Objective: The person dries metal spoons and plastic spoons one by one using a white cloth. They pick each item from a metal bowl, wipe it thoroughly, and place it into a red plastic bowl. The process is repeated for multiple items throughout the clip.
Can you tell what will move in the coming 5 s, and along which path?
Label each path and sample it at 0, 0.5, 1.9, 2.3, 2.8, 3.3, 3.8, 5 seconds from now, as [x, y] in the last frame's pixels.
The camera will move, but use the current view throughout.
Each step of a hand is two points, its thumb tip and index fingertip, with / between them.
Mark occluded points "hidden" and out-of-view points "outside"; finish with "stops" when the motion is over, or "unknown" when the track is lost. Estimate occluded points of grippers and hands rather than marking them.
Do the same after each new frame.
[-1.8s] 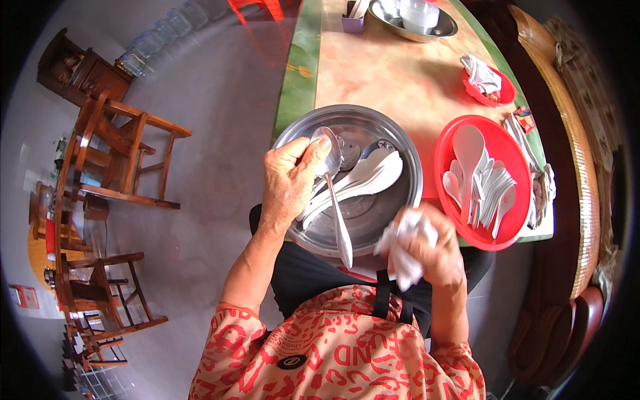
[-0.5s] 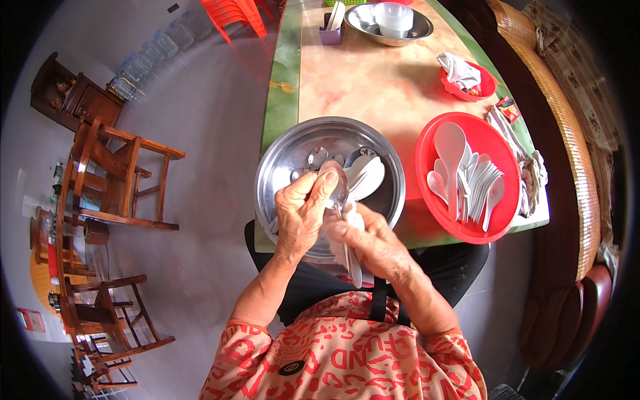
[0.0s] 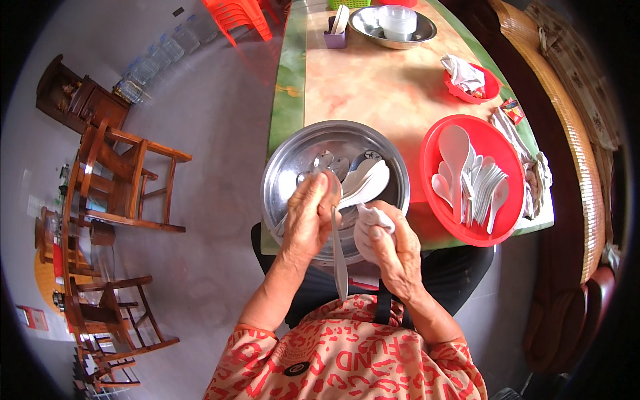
white wiping cloth: [370, 230] [363, 203] [376, 189] [365, 193] [365, 187] [376, 185] [361, 197] [336, 231]
large oval metal spoon: [335, 228] [351, 245] [351, 220] [352, 221] [348, 222] [356, 223] [347, 193] [323, 183]
left hand: [319, 174]/[328, 184] [345, 196]/[357, 199] [350, 233]/[358, 218] [348, 233]/[357, 214] [346, 234]/[354, 215] [352, 239]/[359, 216] [334, 208]/[352, 203] [324, 188]/[334, 172]
right hand: [367, 232]/[361, 215] [362, 198]/[361, 186] [384, 172]/[379, 166] [364, 215]/[364, 179] [362, 206]/[379, 168] [382, 193]/[382, 164] [356, 209]/[364, 178] [347, 254]/[336, 225]

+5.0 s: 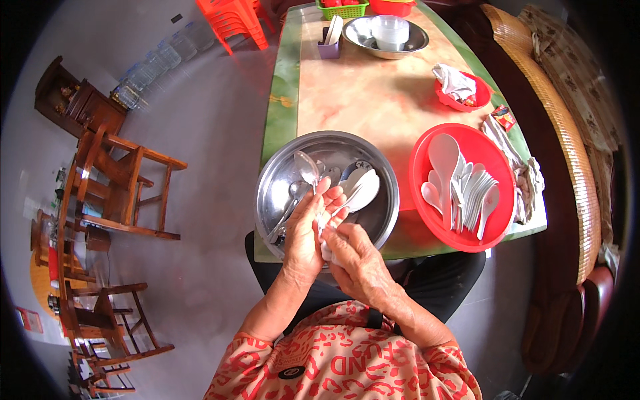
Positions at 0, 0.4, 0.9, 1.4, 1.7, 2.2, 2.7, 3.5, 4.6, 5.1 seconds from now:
white wiping cloth: [327, 238] [349, 248] [362, 282] [377, 301] [388, 292] [400, 285] [401, 286] [379, 304] [373, 273] [359, 196]
large oval metal spoon: [315, 192] [307, 202] [347, 205] [385, 195] [445, 195] [465, 192] stops
small round metal spoon: [289, 207] hidden hidden hidden hidden hidden hidden [293, 205] [318, 205] [328, 206]
left hand: [316, 197]/[326, 182] [304, 191]/[311, 174] [348, 231]/[363, 212] [385, 229]/[385, 217] [443, 224]/[440, 206] [465, 218]/[461, 202] [441, 206]/[441, 191] [295, 207]/[289, 208] [312, 215]/[319, 207] [320, 225]/[329, 206]
right hand: [338, 260]/[327, 233] [339, 267]/[345, 236] [351, 267]/[341, 272] [363, 292]/[357, 303] [379, 280]/[372, 291] [390, 274]/[383, 284] [392, 275]/[386, 284] [368, 296]/[364, 300] [368, 275]/[364, 258] [352, 207]/[356, 179]

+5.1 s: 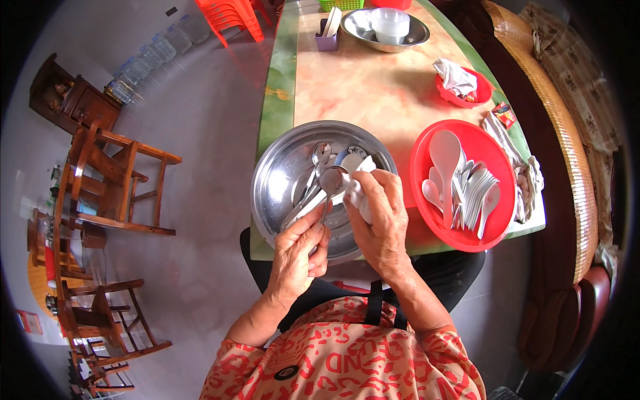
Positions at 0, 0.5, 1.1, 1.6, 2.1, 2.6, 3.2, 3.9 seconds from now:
white wiping cloth: [359, 195] [347, 186] [340, 210] [336, 270] [342, 193] [336, 200] [363, 226] [361, 210]
small round metal spoon: [327, 205] [333, 207] [332, 198] [323, 211] [333, 214] [331, 221] [319, 216] [340, 230]
large steel bowl: [325, 192] [325, 192] [325, 192] [332, 214] stops
left hand: [319, 224]/[327, 205] [327, 226]/[335, 206] [321, 219]/[329, 204] [316, 226]/[326, 214] [328, 229]/[338, 216] [326, 232]/[336, 218] [314, 231]/[327, 222] [341, 247]/[349, 234]
right hand: [352, 206]/[357, 178] [345, 189]/[346, 173] [336, 218]/[335, 201] [340, 275]/[337, 265] [341, 208]/[340, 183] [338, 212]/[331, 189] [358, 229]/[358, 207] [360, 204]/[363, 184]

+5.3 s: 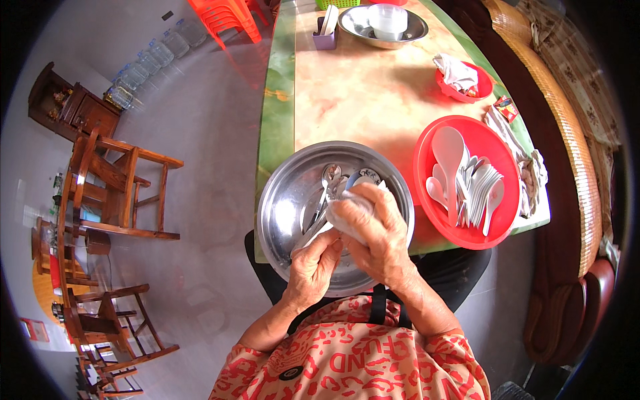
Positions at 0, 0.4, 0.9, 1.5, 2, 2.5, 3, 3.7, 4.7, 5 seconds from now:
white wiping cloth: [350, 212] [364, 207] [362, 215] [359, 256] [344, 243] [346, 239] [352, 254] [359, 246] [348, 217] [357, 212]
small round metal spoon: [338, 230] [345, 217] [358, 230] [333, 223] [324, 218] [326, 215] [311, 212] [297, 204] [337, 250] [339, 250]
left hand: [340, 245]/[344, 228] [340, 238]/[344, 227] [317, 222]/[318, 209] [312, 174]/[315, 188] [306, 176]/[315, 187] [306, 171]/[313, 185] [270, 157]/[283, 168] [297, 194]/[305, 196] [340, 245]/[345, 237] [342, 246]/[349, 241]
right hand: [349, 228]/[344, 204] [362, 199]/[353, 191] [352, 210]/[347, 207] [347, 254]/[341, 251] [334, 236]/[331, 238] [338, 234]/[335, 234] [342, 258]/[343, 247] [348, 255]/[349, 237] [349, 230]/[344, 209] [356, 218]/[358, 199]

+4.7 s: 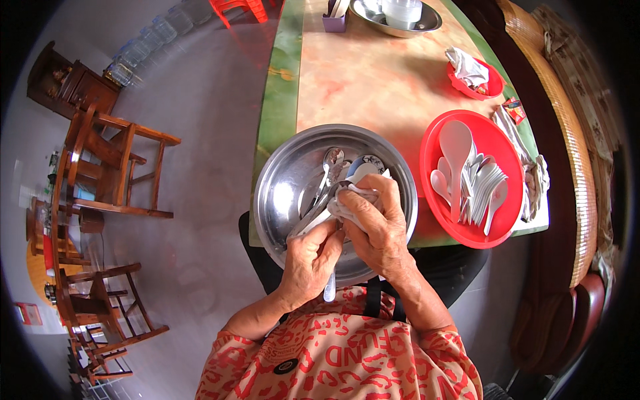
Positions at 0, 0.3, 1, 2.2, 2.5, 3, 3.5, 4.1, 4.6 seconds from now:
white wiping cloth: [350, 204] [359, 200] [344, 206] [396, 284] [406, 283] [406, 286] [374, 296] [362, 294] [407, 239]
small round metal spoon: [336, 238] [337, 238] [331, 230] [468, 181] [472, 180] stops
black-handled metal spoon: [323, 182] [323, 182] [323, 182] [323, 182] [323, 182] [320, 184] [317, 185] [303, 170] [337, 193]
left hand: [339, 233]/[345, 224] [342, 234]/[348, 229] [334, 221]/[342, 221] [471, 182]/[469, 171] [475, 183]/[473, 168] [431, 147]/[429, 136] [314, 189]/[308, 186] [309, 174]/[304, 176] [336, 202]/[337, 197]
right hand: [350, 218]/[347, 195] [358, 205]/[362, 186] [344, 212]/[347, 192] [395, 295]/[389, 276] [404, 295]/[399, 276] [404, 298]/[400, 279] [376, 308]/[369, 288] [363, 303]/[357, 285] [419, 222]/[417, 205]

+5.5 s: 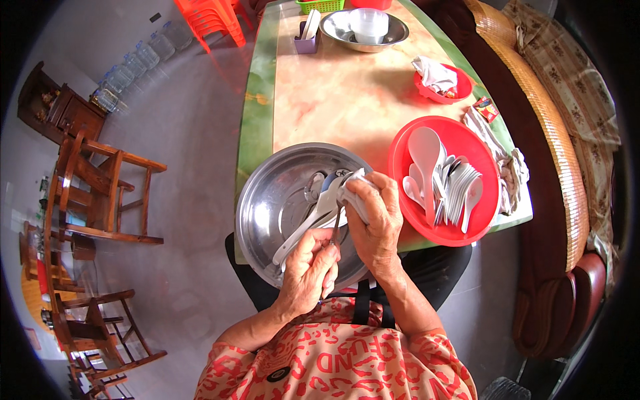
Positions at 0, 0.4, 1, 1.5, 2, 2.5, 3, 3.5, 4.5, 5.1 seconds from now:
white wiping cloth: [354, 196] [343, 202] [337, 212] [356, 189] [340, 204] [349, 197] [354, 205] [346, 195] [337, 217] [335, 220]
black-handled metal spoon: [337, 225] [335, 231] [328, 226] [329, 232] [320, 223] [336, 234] [336, 238] [328, 231] [333, 200] [334, 202]
left hand: [333, 248]/[337, 237] [335, 250]/[339, 240] [328, 244]/[331, 235] [327, 245]/[332, 232] [320, 234]/[328, 224] [326, 248]/[340, 240] [326, 250]/[341, 244] [320, 235]/[334, 240] [317, 231]/[332, 244] [320, 238]/[331, 252]
right hand: [351, 204]/[352, 185] [340, 213]/[342, 195] [336, 223]/[340, 204] [353, 177]/[356, 163] [337, 208]/[347, 179] [351, 177]/[343, 162] [350, 193]/[352, 170] [349, 183]/[338, 173] [334, 217]/[322, 219] [327, 226]/[319, 226]

